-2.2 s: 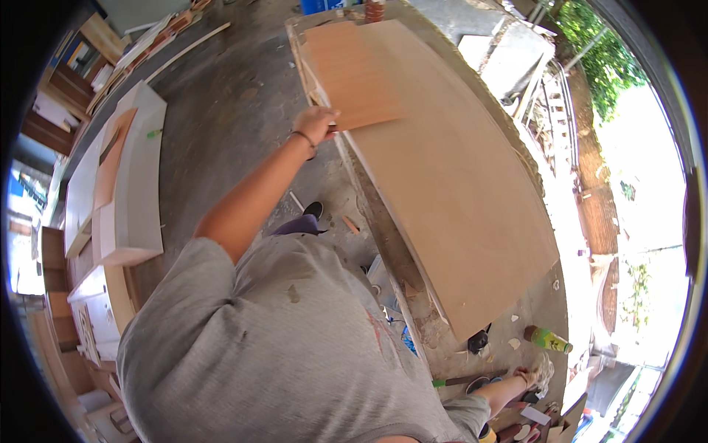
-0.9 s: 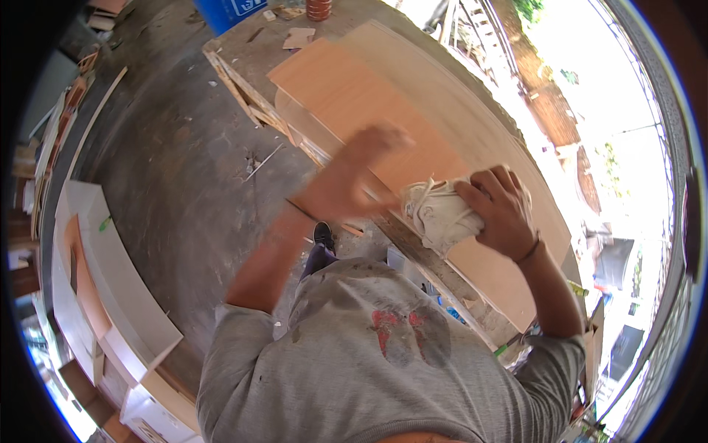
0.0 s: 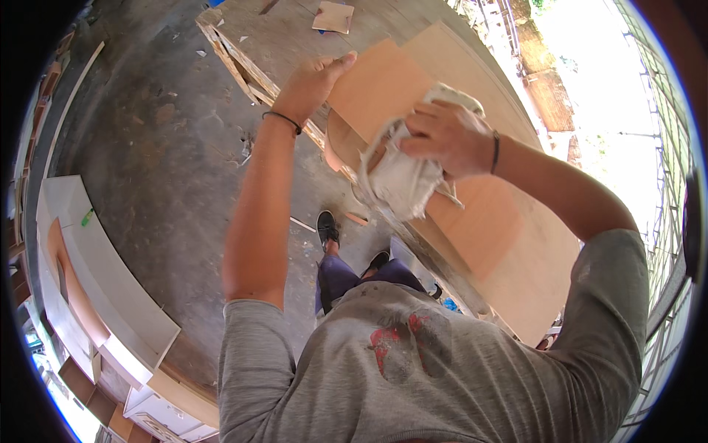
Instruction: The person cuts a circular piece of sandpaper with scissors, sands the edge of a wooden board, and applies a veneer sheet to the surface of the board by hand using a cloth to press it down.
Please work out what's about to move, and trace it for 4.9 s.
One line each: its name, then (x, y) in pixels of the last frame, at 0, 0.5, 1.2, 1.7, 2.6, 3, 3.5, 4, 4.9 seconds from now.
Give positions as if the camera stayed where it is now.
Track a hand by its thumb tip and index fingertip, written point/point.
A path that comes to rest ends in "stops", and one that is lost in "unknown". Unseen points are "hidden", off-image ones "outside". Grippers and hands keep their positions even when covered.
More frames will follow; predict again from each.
peach veneer-covered board: (426, 166) (455, 197) (443, 156) (457, 194) (432, 169) (445, 181) (440, 174) (446, 180) (447, 184)
white cloth-wrapped pressing block: (415, 157) (422, 151) (465, 200) (399, 138) (484, 250) (499, 310) (504, 267) (495, 285) (495, 334)
left hand: (352, 57)/(354, 76) (363, 82)/(351, 81) (381, 102)/(370, 109) (373, 85)/(367, 101) (361, 86)/(345, 91) (355, 77)/(341, 82) (360, 89)/(344, 94) (365, 82)/(347, 88) (372, 94)/(363, 88)
right hand: (435, 164)/(408, 149) (429, 162)/(400, 149) (472, 214)/(453, 200) (419, 149)/(385, 134) (479, 258)/(465, 241) (497, 315)/(489, 302) (498, 276)/(492, 267) (493, 297)/(488, 288) (504, 343)/(499, 323)

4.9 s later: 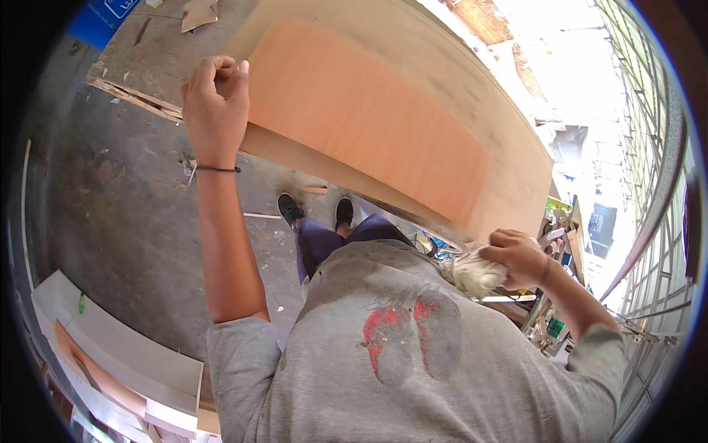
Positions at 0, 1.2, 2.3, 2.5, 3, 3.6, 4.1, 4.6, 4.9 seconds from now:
peach veneer-covered board: (365, 122) (389, 140) (408, 116) stops
white cloth-wrapped pressing block: (485, 268) (264, 124) (529, 199) stops
large wooden cabinet unit with rounded corner: (415, 94) (415, 94) (441, 144) (439, 133) (419, 103) (410, 81) (412, 86) (399, 95) (406, 100)
left hand: (244, 66)/(236, 64) (214, 60)/(257, 79) (198, 129)/(240, 94) (223, 116)/(248, 86) (262, 98)/(281, 62) (298, 88)/(322, 62) (318, 87)/(337, 61) (305, 107)/(321, 83) (292, 97)/(309, 74)
right hand: (500, 273)/(486, 253) (290, 114)/(248, 117) (468, 252)/(475, 253) (392, 246)/(400, 232) (370, 180)/(384, 167) (368, 134)/(379, 125) (321, 138)/(328, 123) (338, 207)/(333, 199) (349, 217)/(344, 208)

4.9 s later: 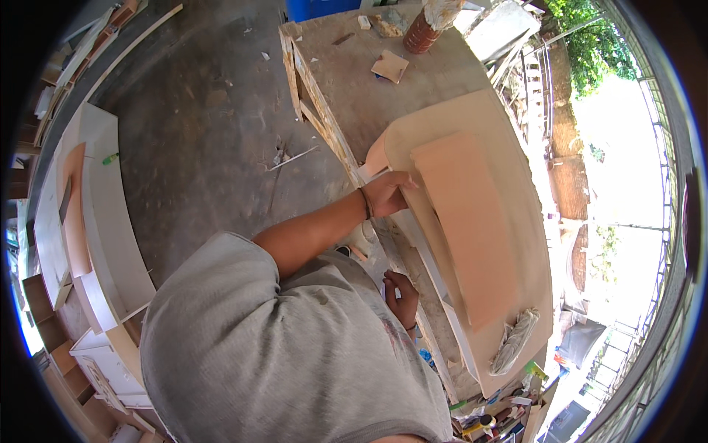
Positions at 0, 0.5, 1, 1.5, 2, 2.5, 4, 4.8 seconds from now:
peach veneer-covered board: (470, 225) (472, 230) (495, 212) (400, 190) (177, 47) (89, 178) (93, 296) (93, 296)
peach veneer sheet with dark brown back: (64, 202) (64, 202) (64, 202) (64, 202) (64, 202) (64, 202) (64, 202) (66, 216)
left hand: (415, 181)/(431, 173) (307, 224)/(312, 225) (250, 222)/(258, 224) (212, 210)/(221, 203) (177, 127)/(188, 105) (103, 196)/(108, 192) (128, 268)/(137, 273) (119, 120)/(129, 110)
right hand: (389, 281)/(390, 273) (469, 251)/(496, 229) (492, 243)/(510, 226) (440, 228)/(446, 225) (206, 43)/(216, 40) (145, 86)/(147, 93) (80, 155)/(86, 152) (95, 220)/(100, 219)

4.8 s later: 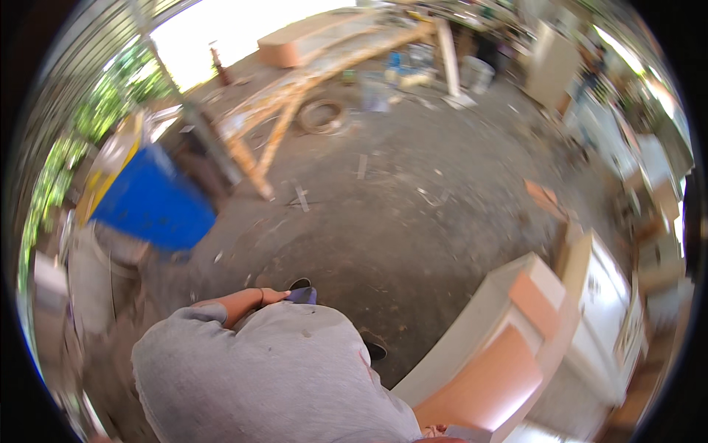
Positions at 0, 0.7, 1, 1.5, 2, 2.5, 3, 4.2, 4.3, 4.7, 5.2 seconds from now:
peach veneer sheet with dark brown back: (469, 434) (383, 259) (368, 247) (330, 174) (335, 217) (327, 198) (344, 207) (410, 114) (408, 100) (385, 61) (365, 24)
yellowish plywood board: hidden (89, 187) (89, 187) (91, 193) (91, 200) (87, 206) (82, 199) (317, 29) (319, 30) (315, 36) (319, 25)
left hand: (295, 291)/(284, 301) (162, 221)/(169, 227) (109, 218)/(118, 222) (89, 212)/(101, 223) (90, 217)/(97, 220) (87, 223)/(91, 224) (91, 217)/(90, 222) (285, 37)/(288, 39) (284, 38)/(286, 40) (284, 37)/(273, 41) (373, 26)/(347, 23)
right hand: (451, 375)/(446, 373) (379, 246)/(382, 248) (381, 246)/(385, 246) (350, 194)/(356, 197) (348, 219)/(350, 221) (344, 209)/(348, 211) (364, 220)/(368, 223) (429, 104)/(432, 109) (425, 90)/(428, 94) (404, 47)/(403, 48) (370, 12)/(366, 14)

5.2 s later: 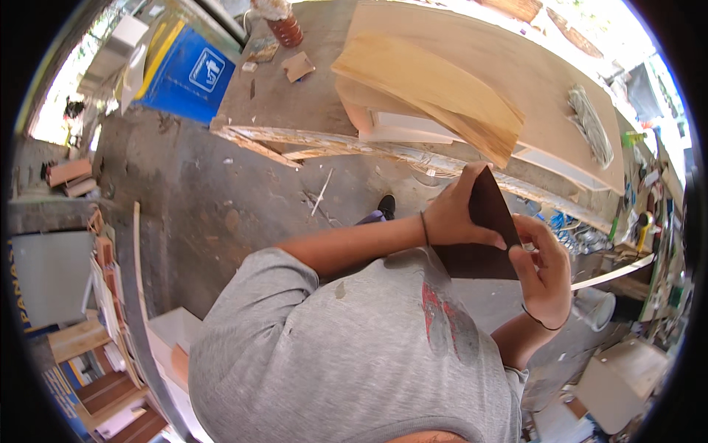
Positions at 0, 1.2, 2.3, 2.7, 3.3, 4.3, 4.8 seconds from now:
peach veneer sheet with dark brown back: (485, 233) (449, 84) (440, 93) (438, 94) (439, 92) (435, 91) (427, 85)
left hand: (495, 249)/(487, 159) (345, 67)/(346, 65) (337, 74)/(344, 72) (340, 66)/(344, 70) (341, 65)/(345, 71) (456, 144)/(457, 124) (454, 145)/(455, 124)
right hand: (522, 248)/(524, 221) (495, 83)/(487, 60) (481, 84)/(474, 64) (479, 87)/(473, 66) (481, 89)/(474, 68) (471, 91)/(469, 71) (471, 94)/(468, 71)

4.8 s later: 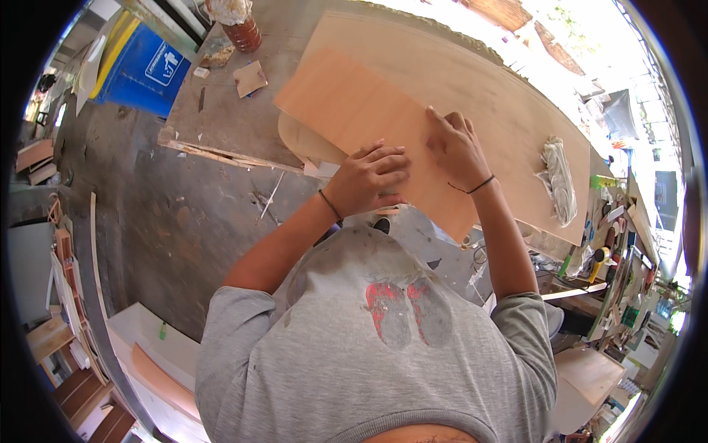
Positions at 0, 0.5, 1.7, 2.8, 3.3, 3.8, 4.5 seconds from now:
white cloth-wrapped pressing block: (559, 181) (559, 181) (515, 184) (489, 196) (538, 216) (511, 189) (425, 124)
peach veneer sheet with dark brown back: (382, 127) (377, 143) (419, 121) (430, 131) (445, 137) (429, 126) (415, 111)
left hand: (401, 200)/(406, 177) (352, 83)/(341, 60) (386, 54)/(350, 40) (385, 50)/(357, 37) (384, 46)/(353, 36) (388, 49)/(358, 37) (351, 25)/(361, 38)
right hand: (431, 140)/(433, 112) (409, 155)/(419, 122) (516, 193)/(503, 179) (497, 211)/(467, 198) (542, 226)/(534, 213) (514, 207)/(505, 201) (441, 143)/(416, 131)

